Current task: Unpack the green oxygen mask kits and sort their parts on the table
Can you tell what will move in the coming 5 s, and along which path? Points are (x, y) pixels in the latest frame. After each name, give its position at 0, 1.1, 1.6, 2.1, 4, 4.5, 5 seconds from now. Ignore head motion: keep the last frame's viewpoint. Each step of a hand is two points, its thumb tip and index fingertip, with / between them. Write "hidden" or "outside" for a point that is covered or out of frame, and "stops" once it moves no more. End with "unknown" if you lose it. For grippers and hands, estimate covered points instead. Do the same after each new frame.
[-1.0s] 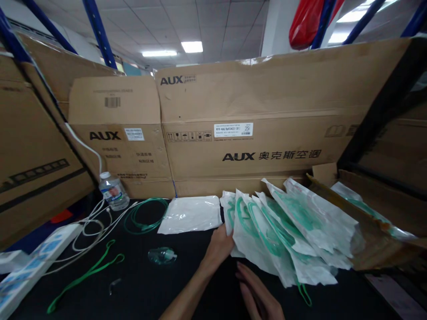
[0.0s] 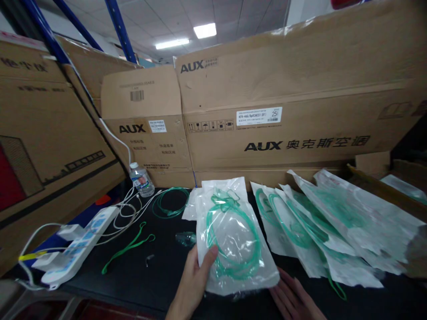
white and clear plastic pouch: (232, 238) (258, 294) (268, 257) (266, 271) (212, 200) (205, 210) (216, 205)
coiled green oxygen tubing: (233, 242) (258, 315) (263, 261) (254, 276) (222, 286) (220, 278) (220, 278)
translucent green oxygen mask: (225, 203) (244, 256) (283, 226) (284, 246) hidden hidden (267, 263)
left hand: (216, 245)/(219, 241) (227, 240)/(232, 227) (239, 314)/(246, 317) (222, 289)/(222, 286) (221, 291)/(214, 265) unknown

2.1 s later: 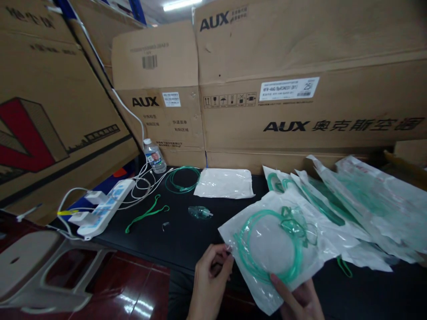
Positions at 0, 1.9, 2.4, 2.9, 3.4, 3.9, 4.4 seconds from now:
white and clear plastic pouch: (277, 244) (226, 179) (218, 187) (227, 184) stops
coiled green oxygen tubing: (270, 246) (235, 251) (234, 244) (234, 244) (250, 254) (259, 249) (264, 245)
translucent green oxygen mask: (295, 226) hidden hidden (274, 239) (277, 244) (279, 249) (286, 257)
left hand: (234, 254)/(233, 252) (230, 256)/(223, 236) unknown
right hand: (277, 270)/(289, 250) (239, 182)/(243, 184) (217, 189)/(220, 180) (216, 190)/(214, 179) (276, 246)/(252, 238) (301, 262)/(272, 244) (303, 272)/(281, 254)

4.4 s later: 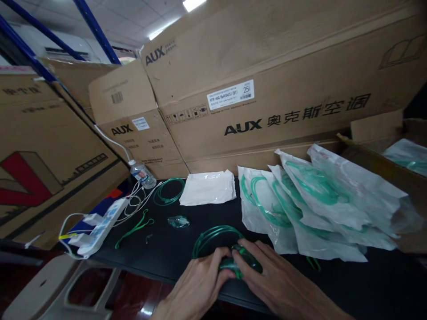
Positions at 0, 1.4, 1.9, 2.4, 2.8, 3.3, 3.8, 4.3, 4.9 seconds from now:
coiled green oxygen tubing: (218, 248) (175, 246) (164, 191) stops
translucent green oxygen mask: (247, 258) hidden hidden hidden (227, 261) (226, 256) (229, 253) (234, 254) (229, 254)
green elastic strap: hidden hidden hidden hidden (222, 266) (213, 256) (213, 257) (220, 257) (219, 251)
left hand: (229, 271)/(231, 261) (159, 236)/(168, 245) (157, 177)/(156, 177) (161, 203)/(166, 199) (212, 253)/(217, 241) (206, 244)/(209, 245) (209, 259)/(214, 253) (219, 266)/(219, 264) (214, 255)/(219, 262)

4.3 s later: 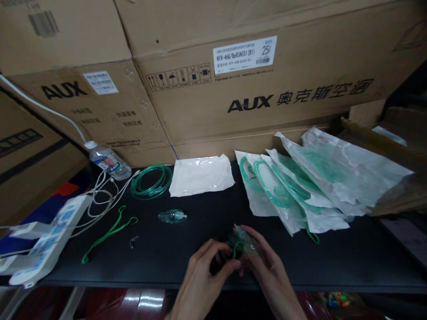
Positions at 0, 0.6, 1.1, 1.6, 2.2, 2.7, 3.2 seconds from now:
translucent green oxygen mask: (244, 243) (239, 243) (235, 241) (241, 232) (238, 231) (236, 233) (235, 239)
green elastic strap: (234, 251) (233, 245) (233, 245) (234, 241) (217, 244) (219, 248) (221, 261)
left hand: (233, 259)/(234, 258) (228, 249)/(233, 256) (228, 248)/(230, 255) (228, 260)/(235, 266) (227, 241)/(223, 242) (227, 241)/(235, 248) (229, 253)/(236, 259)
right hand: (246, 247)/(241, 228) (240, 250)/(238, 236) (242, 251)/(233, 244) (248, 246)/(239, 240) (249, 244)/(245, 240) (243, 246)/(246, 231) (237, 249)/(238, 233)

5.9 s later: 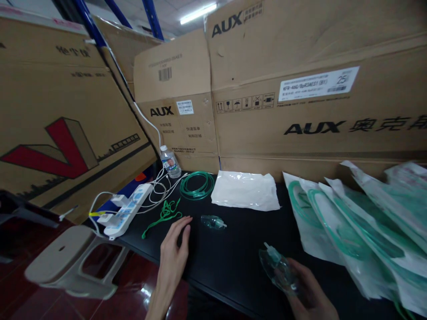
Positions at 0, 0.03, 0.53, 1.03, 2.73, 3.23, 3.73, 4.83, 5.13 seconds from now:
translucent green oxygen mask: (278, 268) (275, 269) (272, 268) (261, 268) hidden hidden (271, 284) (272, 276) (269, 274)
small metal nose clip: (293, 286) (290, 285) (280, 274) (266, 268) hidden hidden (259, 274) (266, 264) (266, 265)
left hand: (190, 226)/(194, 220) (192, 226)/(196, 220) (267, 284)/(271, 260) (257, 257)/(263, 259) unknown
right hand: (277, 275)/(279, 261) (277, 275)/(279, 261) (275, 279)/(273, 260) (268, 276)/(262, 260) unknown

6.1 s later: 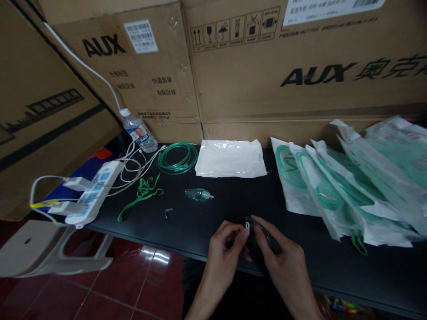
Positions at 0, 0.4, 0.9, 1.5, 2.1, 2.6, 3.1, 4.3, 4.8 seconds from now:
translucent green oxygen mask: (258, 236) (260, 241) (267, 245) (262, 253) (260, 256) (259, 231) (256, 230) (259, 231) (218, 198)
small metal nose clip: (248, 228) (243, 228) (246, 233) (251, 243) (247, 249) (224, 237) (211, 233) (165, 212) (161, 216)
left hand: (248, 230)/(252, 236) (246, 229)/(245, 237) (250, 236)/(249, 242) (250, 249)/(252, 236) (247, 258)/(252, 243) (228, 249)/(224, 227) (215, 237)/(214, 225) (165, 212)/(168, 209) (190, 198)/(197, 188)
right hand: (255, 231)/(250, 220) (251, 241)/(244, 223) (257, 246)/(252, 237) (256, 242)/(254, 243) (254, 256)/(248, 251) (260, 236)/(254, 224) (258, 239)/(255, 225) (260, 242)/(259, 221) (215, 203)/(214, 191)

